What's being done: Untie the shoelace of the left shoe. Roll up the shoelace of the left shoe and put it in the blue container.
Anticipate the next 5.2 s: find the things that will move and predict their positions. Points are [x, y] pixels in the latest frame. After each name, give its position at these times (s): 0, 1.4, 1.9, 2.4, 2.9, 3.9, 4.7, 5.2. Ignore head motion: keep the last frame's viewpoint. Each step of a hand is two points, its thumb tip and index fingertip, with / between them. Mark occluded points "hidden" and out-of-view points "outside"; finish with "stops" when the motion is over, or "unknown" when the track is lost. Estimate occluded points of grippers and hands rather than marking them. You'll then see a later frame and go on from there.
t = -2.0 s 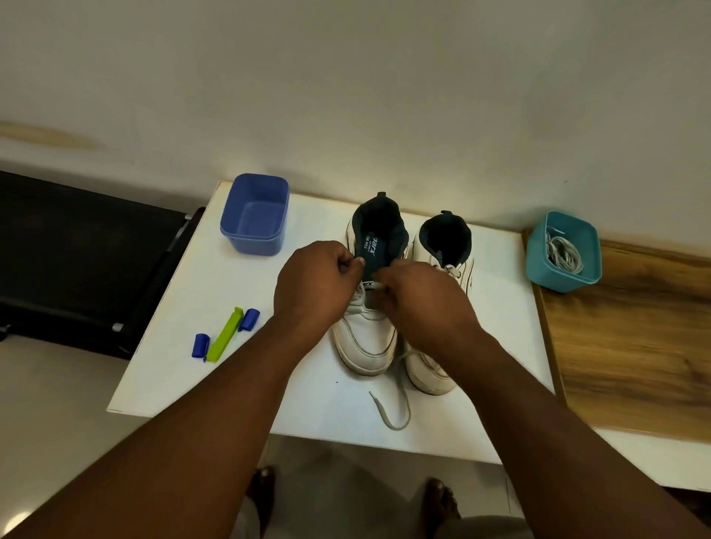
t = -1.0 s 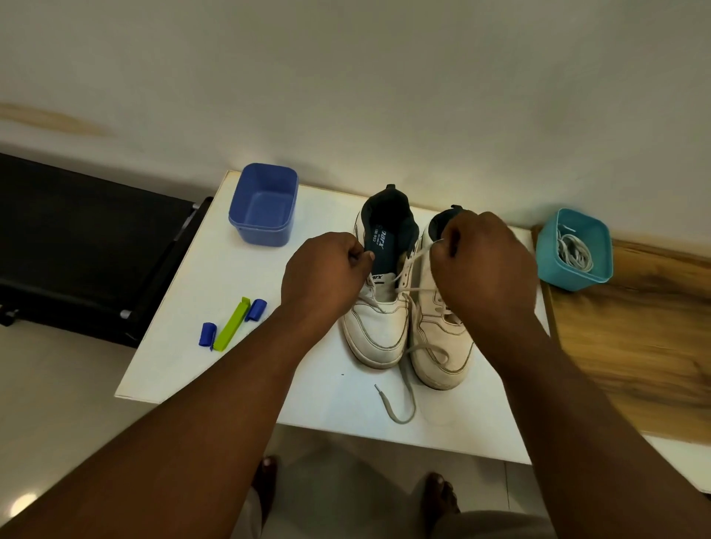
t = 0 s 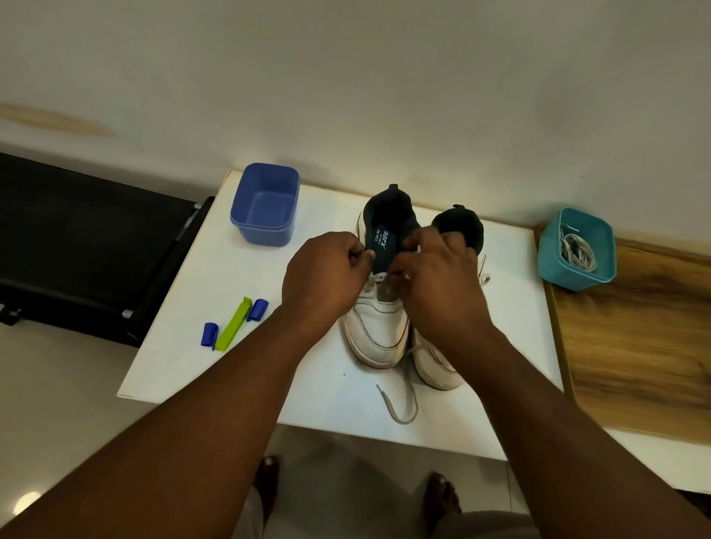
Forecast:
white shoelace: [380, 302] [386, 290] [407, 303] [404, 296] [431, 300] [430, 186] hidden hidden
left hand: [371, 247]/[361, 260] [332, 195]/[348, 185] [384, 319]/[408, 270] [408, 345]/[408, 260] [397, 297]/[403, 255] [389, 218]/[410, 209] unknown
right hand: [403, 275]/[399, 270] [429, 240]/[419, 236] [428, 277]/[440, 290] [417, 291]/[415, 283] [472, 233]/[465, 218] [443, 181]/[443, 186] unknown

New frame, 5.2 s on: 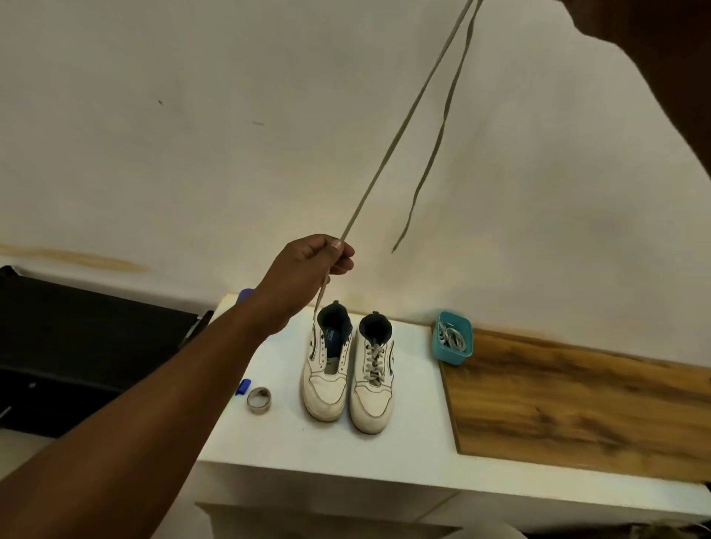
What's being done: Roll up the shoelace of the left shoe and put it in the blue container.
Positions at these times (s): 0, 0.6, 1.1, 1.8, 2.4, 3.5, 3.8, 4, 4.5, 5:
white shoelace: hidden hidden [394, 274] [423, 279] [416, 190] [402, 38] [442, 88] [443, 72] [450, 108] [409, 24]

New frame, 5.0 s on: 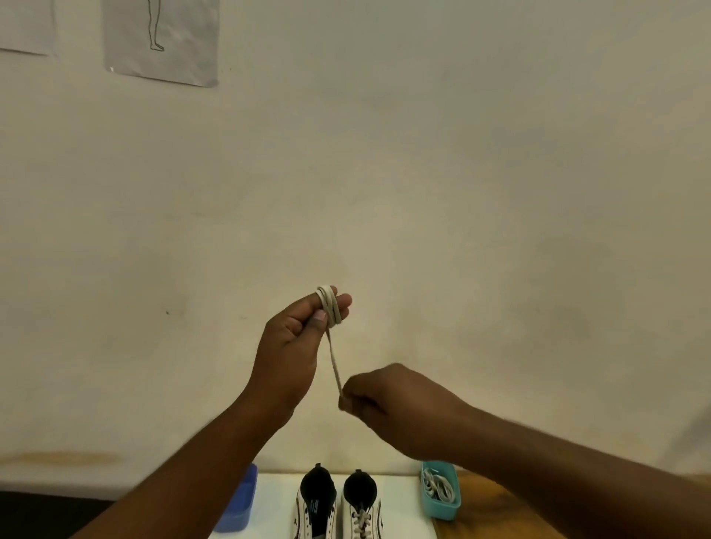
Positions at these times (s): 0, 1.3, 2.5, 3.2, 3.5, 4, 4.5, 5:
white shoelace: [329, 308] [359, 344] [368, 354] [383, 267] [392, 267] [423, 361] [388, 431] [253, 459]
left hand: [320, 317]/[338, 292] [347, 338]/[377, 336] [346, 355]/[365, 337] [375, 263]/[369, 261] [365, 269]/[366, 239] [377, 395]/[366, 353] [341, 462]/[322, 413] [217, 462]/[216, 434]
right hand: [343, 395]/[343, 405] [362, 311]/[356, 321] [387, 344]/[376, 339] [409, 262]/[397, 254] [417, 261]/[405, 255] [441, 365]/[430, 363] [401, 429]/[392, 429] [263, 454]/[260, 461]

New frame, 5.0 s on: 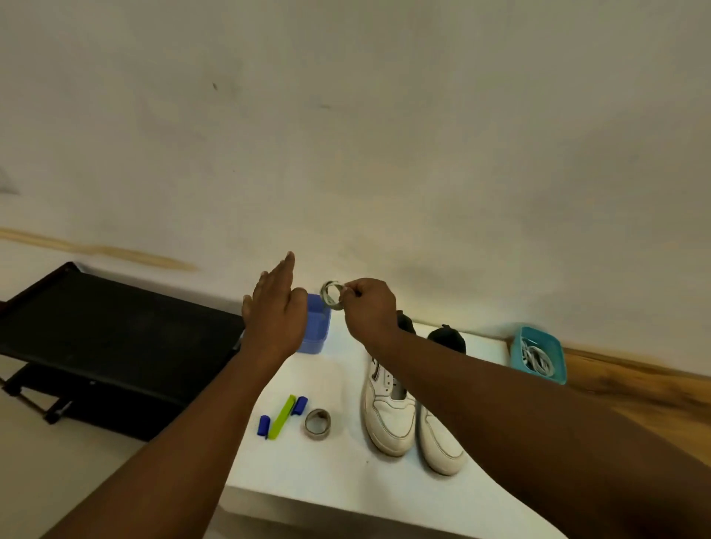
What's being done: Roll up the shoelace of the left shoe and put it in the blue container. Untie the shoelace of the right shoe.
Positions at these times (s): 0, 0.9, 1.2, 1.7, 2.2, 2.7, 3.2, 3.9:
white shoelace: [332, 295] hidden hidden hidden hidden [310, 324] stops
left hand: [292, 291]/[289, 259] [285, 308]/[298, 309] [287, 309]/[298, 307] [354, 301]/[336, 255] [572, 251]/[539, 145] [461, 367]/[452, 327] [441, 367]/[448, 357] [440, 368]/[445, 362]
right hand: [344, 292]/[340, 297] [305, 313]/[308, 313] [303, 320]/[305, 319] [361, 300]/[384, 260] [595, 227]/[706, 149] [499, 355]/[524, 319] [456, 374]/[459, 367] [457, 375]/[454, 372]

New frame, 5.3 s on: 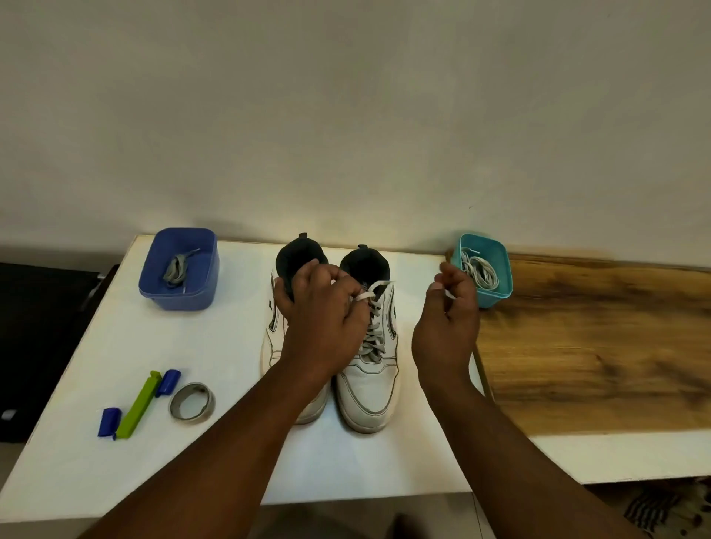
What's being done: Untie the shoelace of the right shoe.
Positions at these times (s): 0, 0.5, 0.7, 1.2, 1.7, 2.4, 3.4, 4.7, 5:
white shoelace: [373, 322] [366, 326] [369, 330] [365, 328] [366, 326] [369, 338] [367, 332] [365, 332] [362, 337]
left hand: [360, 298]/[364, 297] [352, 309]/[359, 285] [363, 314]/[359, 290] [350, 304]/[348, 300] [361, 308]/[361, 300] [364, 310]/[355, 280] [344, 303]/[347, 298] [334, 299]/[338, 293] [324, 308]/[338, 284]
right hand: [436, 285]/[439, 265] [379, 318]/[372, 294] [384, 300]/[383, 300] [385, 319]/[374, 294] [382, 316]/[375, 289] [370, 302]/[375, 313] [400, 312]/[385, 286] [401, 318]/[393, 293] [390, 313]/[387, 302]

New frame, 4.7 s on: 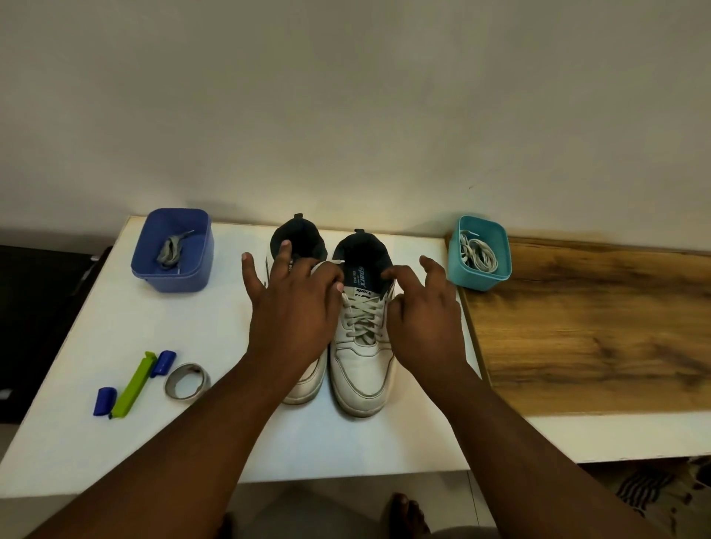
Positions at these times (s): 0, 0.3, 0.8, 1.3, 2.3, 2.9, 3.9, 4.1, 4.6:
white shoelace: [361, 313] [358, 318] [360, 317] [368, 325] [367, 322] [350, 314] [364, 321] [370, 322] [372, 325]
left hand: [330, 279]/[333, 274] [320, 289]/[334, 265] [330, 284]/[337, 271] [360, 296]/[355, 297] [347, 288]/[351, 258] [290, 270]/[285, 236] [334, 287]/[345, 278] [360, 301]/[359, 300] [353, 310]/[358, 299]
right hand: [398, 299]/[390, 274] [386, 293]/[383, 283] [388, 301]/[373, 294] [407, 303]/[380, 282] [395, 294]/[376, 283] [365, 298]/[358, 301] [453, 269]/[449, 263] [487, 272]/[461, 275] [424, 272]/[432, 258]

